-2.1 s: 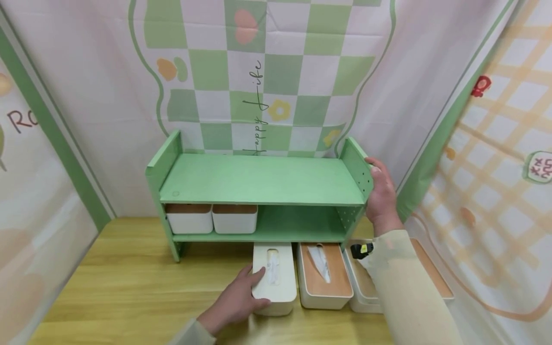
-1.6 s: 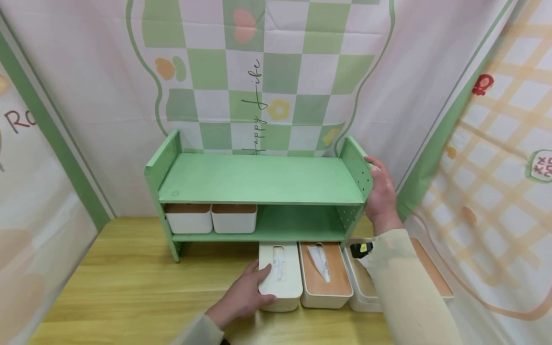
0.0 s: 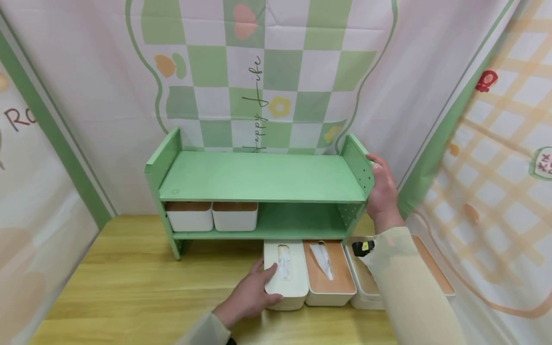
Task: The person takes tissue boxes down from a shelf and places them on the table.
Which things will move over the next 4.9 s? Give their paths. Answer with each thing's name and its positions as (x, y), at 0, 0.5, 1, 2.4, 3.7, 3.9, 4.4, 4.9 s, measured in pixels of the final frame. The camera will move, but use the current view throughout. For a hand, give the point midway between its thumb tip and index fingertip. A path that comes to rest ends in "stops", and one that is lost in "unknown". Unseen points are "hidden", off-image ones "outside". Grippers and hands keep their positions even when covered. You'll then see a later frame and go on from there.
left hand: (291, 280) (290, 279) (276, 265) (256, 225) stops

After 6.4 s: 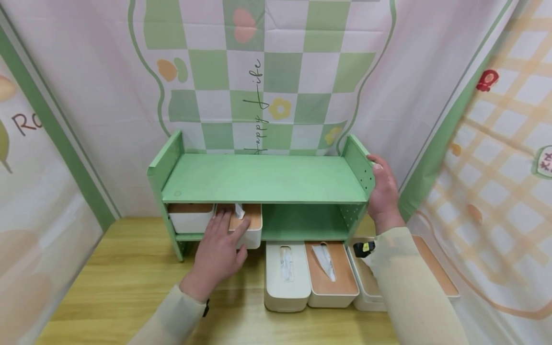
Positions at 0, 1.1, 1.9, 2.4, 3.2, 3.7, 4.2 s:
left hand: (258, 232) (258, 234) (239, 225) (226, 226) (228, 228) stops

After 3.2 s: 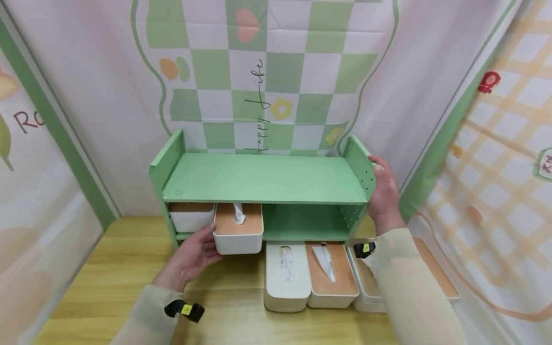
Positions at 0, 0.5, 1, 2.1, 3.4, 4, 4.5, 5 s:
wood-lidded box with white tissue: (239, 222) (238, 224) (238, 226) (238, 231) (235, 248) (232, 265) (231, 274) (225, 281)
left hand: (229, 228) (229, 227) (231, 228) (232, 234) (227, 256) (225, 275) (223, 285) (216, 292)

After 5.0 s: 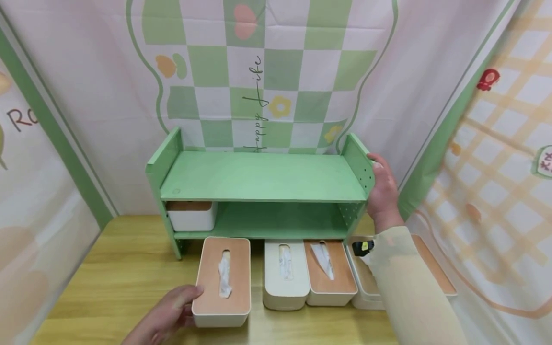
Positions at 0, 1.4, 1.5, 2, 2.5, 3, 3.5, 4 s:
wood-lidded box with white tissue: (223, 280) (216, 280) (216, 280) (212, 279) (217, 277) (226, 273) (234, 273) (241, 273)
left hand: (215, 291) (211, 294) (211, 293) (207, 290) (207, 280) (218, 273) (225, 272) (232, 273)

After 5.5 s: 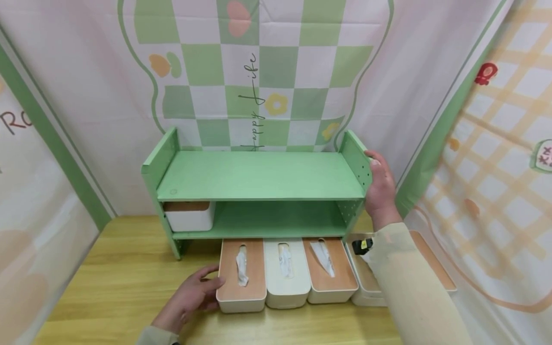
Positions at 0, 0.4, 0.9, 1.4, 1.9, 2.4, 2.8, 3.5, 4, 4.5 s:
wood-lidded tissue box with gold slot: (189, 214) (189, 214) (189, 214) (189, 214) (189, 214) (193, 214) (197, 215) (197, 216) stops
left hand: (235, 273) (234, 273) (225, 254) (219, 229) (224, 221) (230, 223) (230, 220) (229, 221) (228, 223) (226, 227)

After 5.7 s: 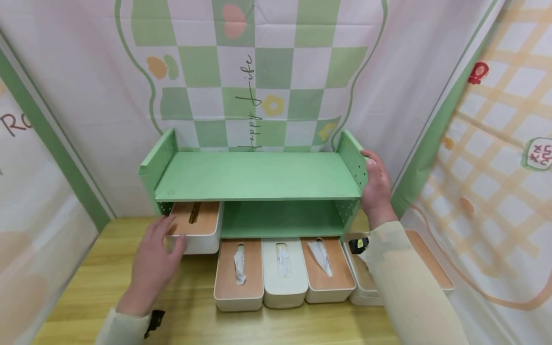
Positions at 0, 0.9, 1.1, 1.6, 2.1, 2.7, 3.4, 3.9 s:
wood-lidded tissue box with gold slot: (195, 223) (194, 226) (192, 226) (192, 228) (192, 229) (192, 232) (192, 240) (182, 257)
left hand: (193, 225) (180, 226) (178, 227) (178, 226) (183, 226) (187, 226) (186, 238) (177, 262)

